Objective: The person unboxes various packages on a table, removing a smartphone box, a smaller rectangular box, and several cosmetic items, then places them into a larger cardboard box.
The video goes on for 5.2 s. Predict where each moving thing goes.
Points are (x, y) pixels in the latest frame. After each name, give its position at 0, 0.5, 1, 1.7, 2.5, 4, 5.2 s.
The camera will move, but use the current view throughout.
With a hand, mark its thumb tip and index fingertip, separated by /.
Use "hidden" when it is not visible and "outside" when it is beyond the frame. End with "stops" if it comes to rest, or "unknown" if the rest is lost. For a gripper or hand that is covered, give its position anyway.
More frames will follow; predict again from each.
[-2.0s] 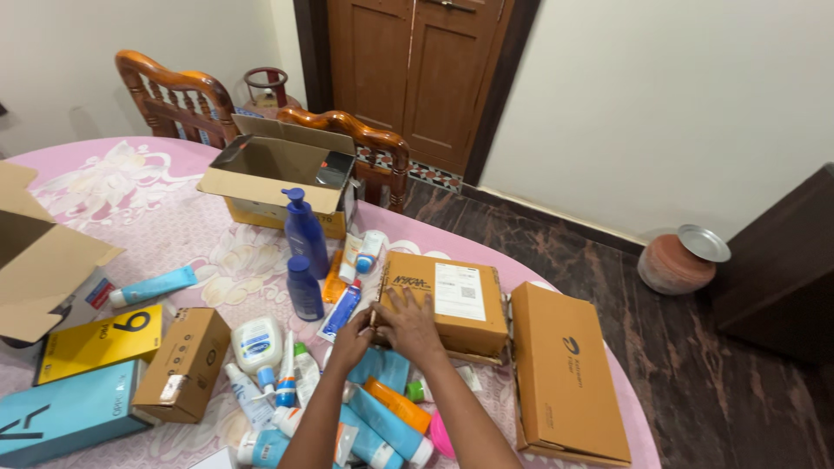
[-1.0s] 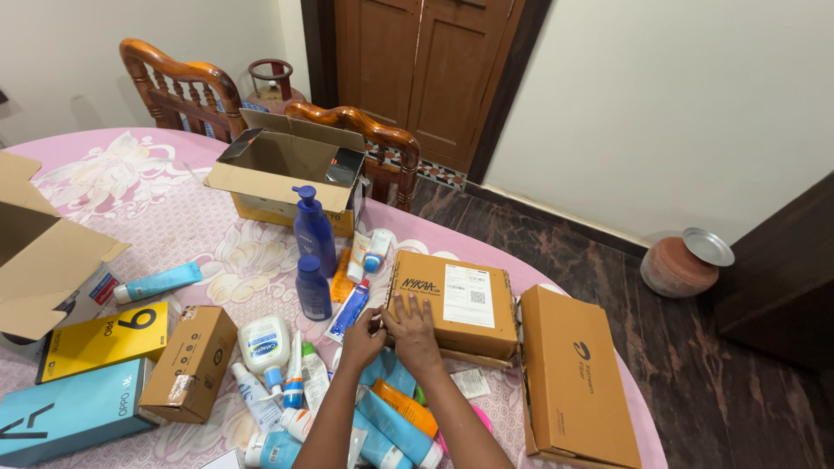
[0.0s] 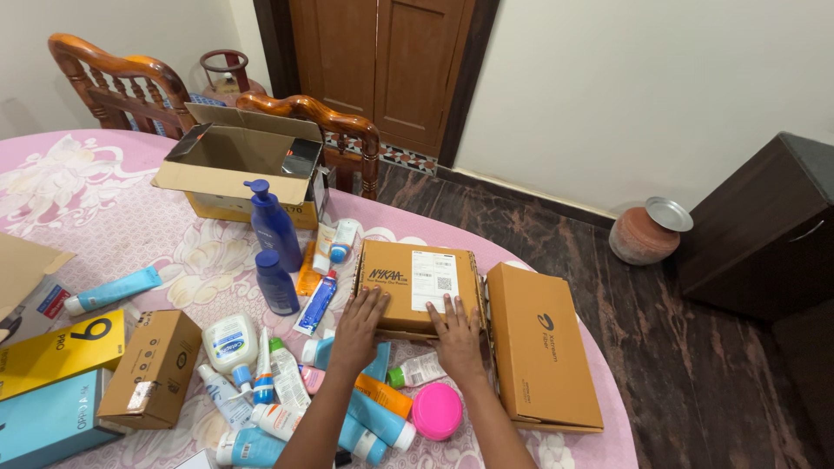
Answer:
brown Nykaa box with white label: (417, 285) (416, 284) (419, 289) (418, 284) (414, 287) (415, 258) (414, 253)
left hand: (378, 335)/(386, 293) (388, 334)/(383, 292) (368, 303)/(352, 293) (366, 307)/(349, 289) (364, 306)/(346, 290) (389, 297)/(395, 272) (419, 319)/(422, 285)
right hand: (430, 341)/(429, 304) (417, 336)/(429, 298) (394, 317)/(397, 290) (396, 327)/(410, 298) (441, 330)/(474, 306) (466, 296)/(468, 275) (431, 279)/(466, 272)

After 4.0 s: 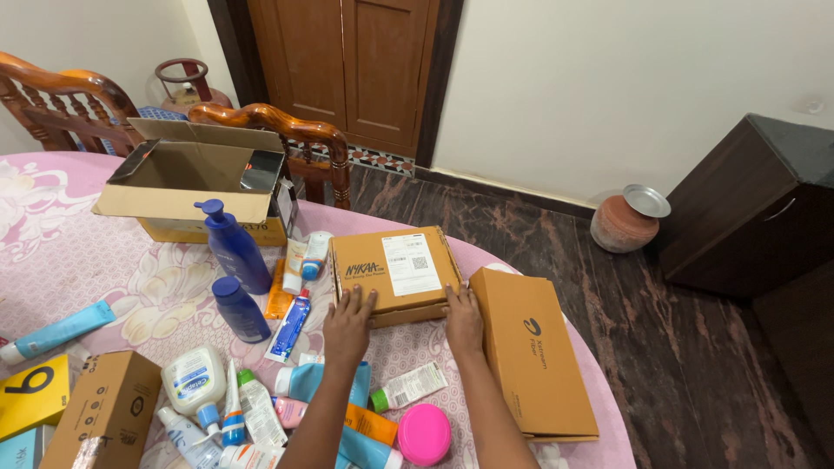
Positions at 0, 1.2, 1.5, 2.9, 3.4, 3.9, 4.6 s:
left hand: (368, 316)/(372, 289) (401, 337)/(401, 301) (367, 299)/(342, 267) (425, 324)/(421, 297) (502, 360)/(470, 333) (494, 365)/(471, 330) (497, 312)/(467, 281)
right hand: (449, 307)/(450, 285) (412, 292)/(448, 280) (412, 294)/(446, 282) (501, 299)/(509, 284) (532, 353)/(568, 347) (528, 361)/(561, 356) (533, 357)/(563, 356)

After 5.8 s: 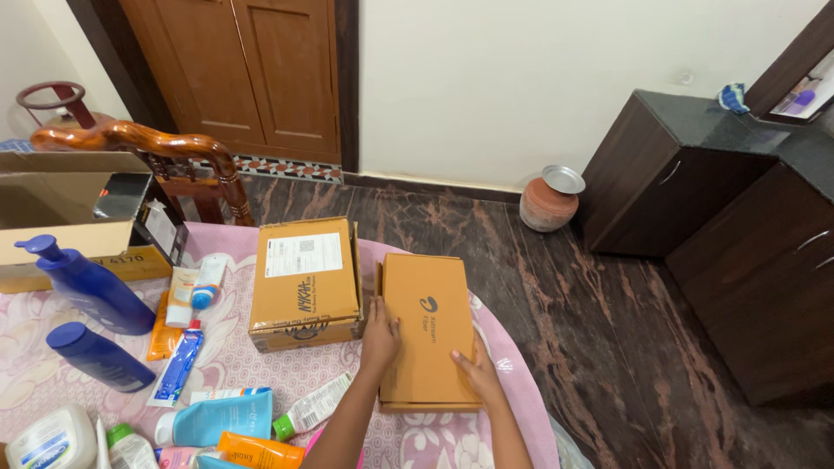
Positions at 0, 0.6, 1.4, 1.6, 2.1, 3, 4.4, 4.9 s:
flat brown Airtel Xstream box: (427, 330) (414, 314) (415, 301) stops
left hand: (395, 318)/(377, 296) (404, 337)/(399, 317) (402, 359)/(394, 329) (392, 374)/(384, 342) (311, 420)/(296, 382) outside outside outside
right hand: (452, 352)/(467, 326) (438, 333)/(454, 311) (429, 344)/(446, 319) (417, 352)/(438, 326) (345, 395)/(359, 360) outside outside outside

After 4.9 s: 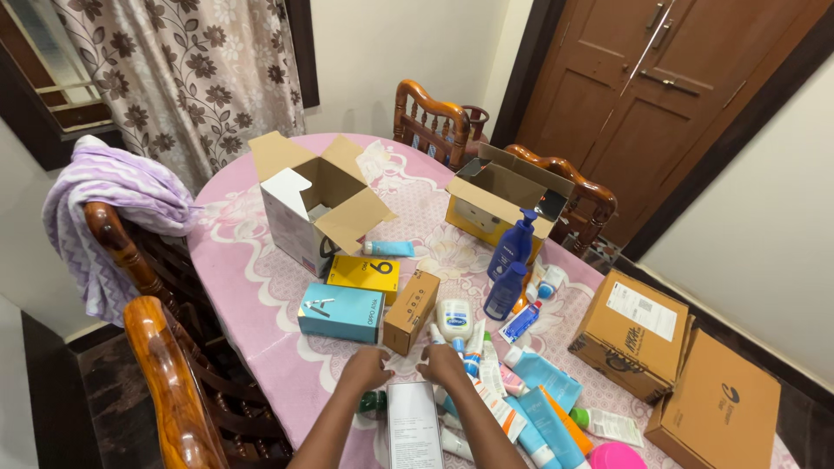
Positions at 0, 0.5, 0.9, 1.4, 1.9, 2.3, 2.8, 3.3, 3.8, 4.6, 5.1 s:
white smartphone box: (413, 426) (410, 408) (412, 391) (414, 366) (413, 361) (441, 351) (466, 338) stops
turquoise Oppo phone box: (341, 311) (341, 311) (341, 311) (341, 311) (340, 306) (387, 312) (408, 302) (413, 301) (433, 294) (436, 301) (436, 301)
yellow 9 Pro phone box: (364, 275) (364, 275) (364, 275) (364, 275) (364, 275) (364, 275) (364, 275) (382, 273) (407, 272) (414, 270) (414, 270)
large open white-sided cardboard box: (317, 208) (317, 208) (317, 208) (317, 208) (317, 208) (317, 208) (317, 208) (317, 208) (317, 208) (317, 200) (325, 246)
left hand: (391, 375)/(387, 360) (401, 350)/(396, 340) (405, 351)/(388, 338) (398, 331)/(386, 314) (332, 301)/(290, 289) (379, 317)/(349, 298) (360, 297)/(340, 284) (360, 291)/(346, 281) (385, 298)/(372, 285) (321, 228)/(327, 224) (377, 258)/(371, 253)
right hand: (419, 368)/(425, 359) (428, 346)/(428, 337) (431, 350)/(439, 337) (426, 333)/(441, 314) (389, 355)/(403, 317) (415, 338)/(437, 308) (381, 313)/(392, 285) (378, 323)/(387, 287) (405, 323)/(409, 293) (354, 267)/(354, 264) (378, 244)/(373, 252)

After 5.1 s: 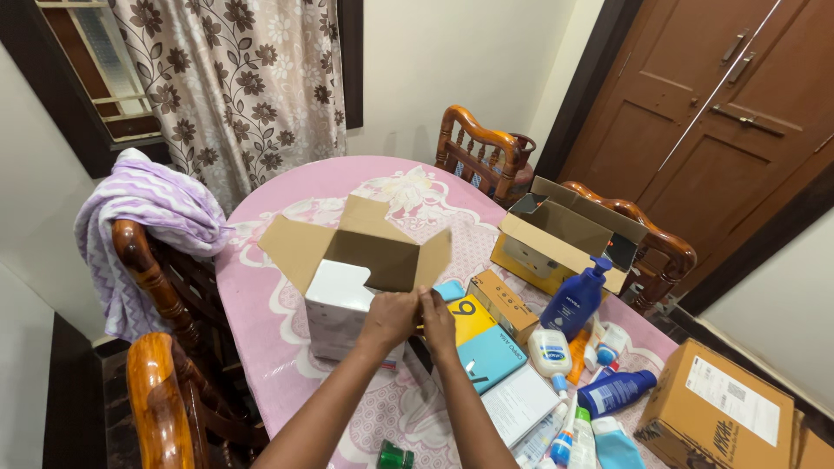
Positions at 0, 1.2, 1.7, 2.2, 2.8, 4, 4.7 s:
large open white-sided cardboard box: (365, 287) (367, 320) (364, 322) (351, 307) (355, 314) (367, 320) (366, 334)
left hand: (423, 310)/(417, 303) (362, 386)/(358, 351) (358, 382)/(355, 386) (310, 355)/(307, 320) (312, 336)/(289, 304) (317, 343)/(301, 314) (383, 356)/(357, 325)
right hand: (425, 293)/(419, 300) (453, 336)/(438, 344) (443, 343)/(458, 358) (370, 355)/(399, 333) (387, 368)/(385, 347) (364, 385)/(364, 353) (406, 405)/(413, 359)

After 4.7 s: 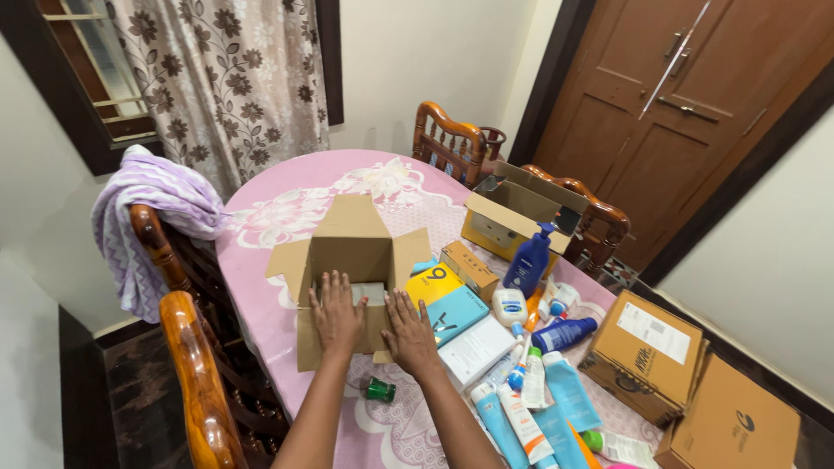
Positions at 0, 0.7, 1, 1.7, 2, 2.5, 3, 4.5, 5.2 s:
white smartphone box: (476, 350) (476, 350) (479, 350) (480, 349) (481, 348) (483, 352) (491, 340) (366, 259) (352, 281)
left hand: (364, 298)/(342, 274) (455, 349)/(450, 316) (463, 368)/(457, 339) (462, 367)/(457, 346) (463, 365)/(460, 347) (467, 362)/(458, 346) (477, 358)/(467, 337) (344, 258)/(344, 263) (328, 264)/(322, 251)
right hand: (384, 332)/(388, 295) (461, 348)/(472, 322) (479, 358)/(490, 334) (482, 363)/(506, 341) (486, 366)/(511, 343) (489, 367)/(508, 351) (500, 355)/(515, 337) (375, 260)/(387, 254) (363, 275)/(367, 275)

